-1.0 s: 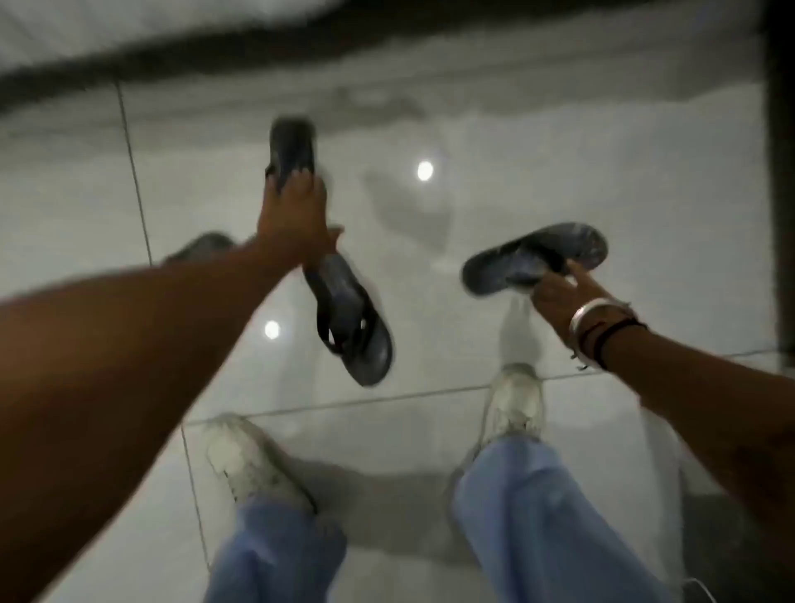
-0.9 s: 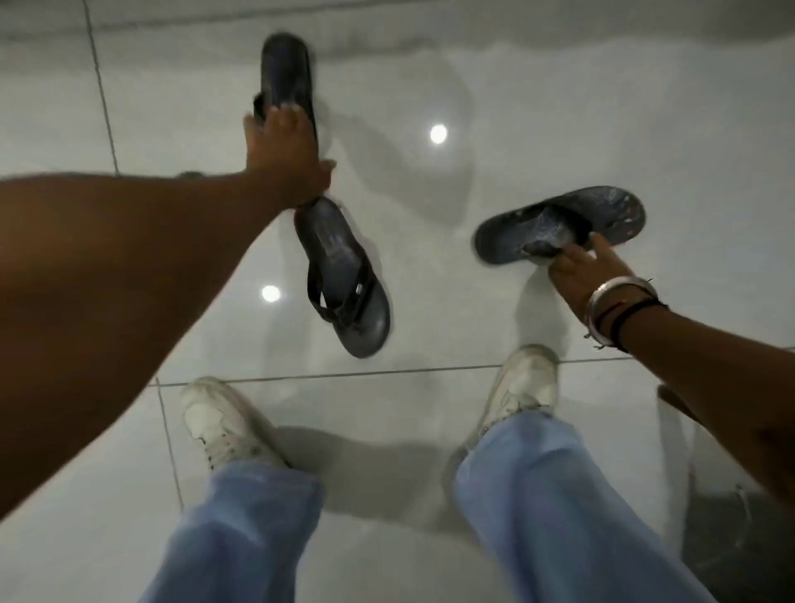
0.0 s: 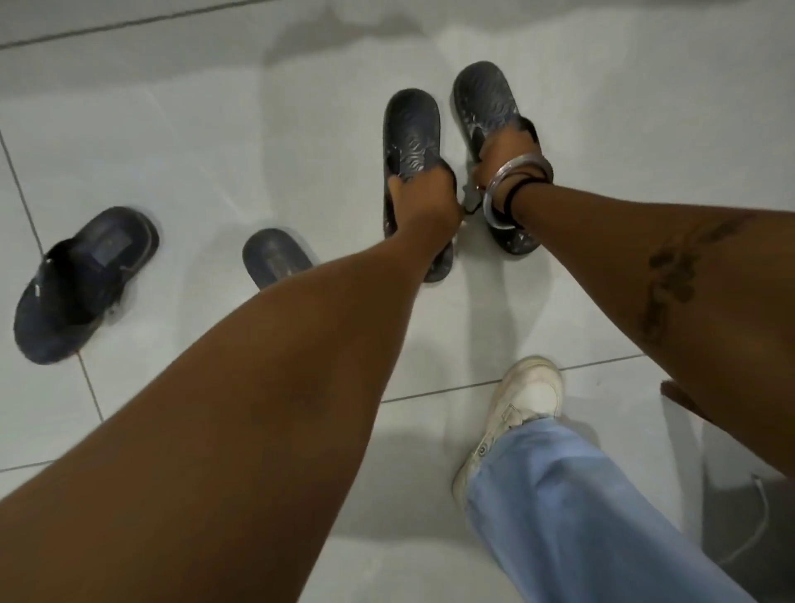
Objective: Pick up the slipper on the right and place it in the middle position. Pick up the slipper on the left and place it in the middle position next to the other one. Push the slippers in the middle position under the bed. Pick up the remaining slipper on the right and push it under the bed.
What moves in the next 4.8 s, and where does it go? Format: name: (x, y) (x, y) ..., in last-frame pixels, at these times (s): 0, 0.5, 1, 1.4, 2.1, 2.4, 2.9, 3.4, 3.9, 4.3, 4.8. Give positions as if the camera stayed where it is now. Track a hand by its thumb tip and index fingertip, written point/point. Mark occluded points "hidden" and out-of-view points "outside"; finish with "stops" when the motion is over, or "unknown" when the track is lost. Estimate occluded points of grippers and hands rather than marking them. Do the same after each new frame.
black flip-flop with wavy patterned footbed: (416, 184) (424, 189) (424, 189) (424, 189) (424, 189) (424, 189) (424, 189) (424, 189) (424, 189) (421, 190) (425, 140)
black flip-flop with wavy patterned footbed: (499, 158) (501, 160) (501, 160) (501, 160) (501, 160) (501, 160) (501, 160) (501, 160) (501, 160) (500, 153) (489, 113)
dark flip-flop with logo and metal stud: (283, 267) (283, 267) (224, 311) (165, 276) (219, 273) (197, 264) (29, 154) (61, 161) (70, 159) stops
dark flip-flop with logo and metal stud: (84, 285) (84, 285) (8, 296) (17, 287) (87, 271) (63, 254) outside outside outside hidden hidden
left hand: (446, 201)/(445, 197) (241, 211)/(247, 191) (89, 323)/(85, 324) (109, 307)/(110, 314) (209, 292)/(199, 296) (171, 277)/(168, 281) outside outside (173, 136)/(136, 104) (351, 246)/(271, 156) (344, 248)/(277, 158)
right hand: (480, 166)/(489, 151) (323, 285)/(342, 263) (267, 344)/(266, 340) (206, 309)/(202, 307) (294, 261)/(266, 170) (292, 285)/(263, 173) (292, 293)/(260, 182) (298, 280)/(262, 168) (274, 213)/(282, 159) (448, 167)/(468, 176) (447, 127)/(458, 136)

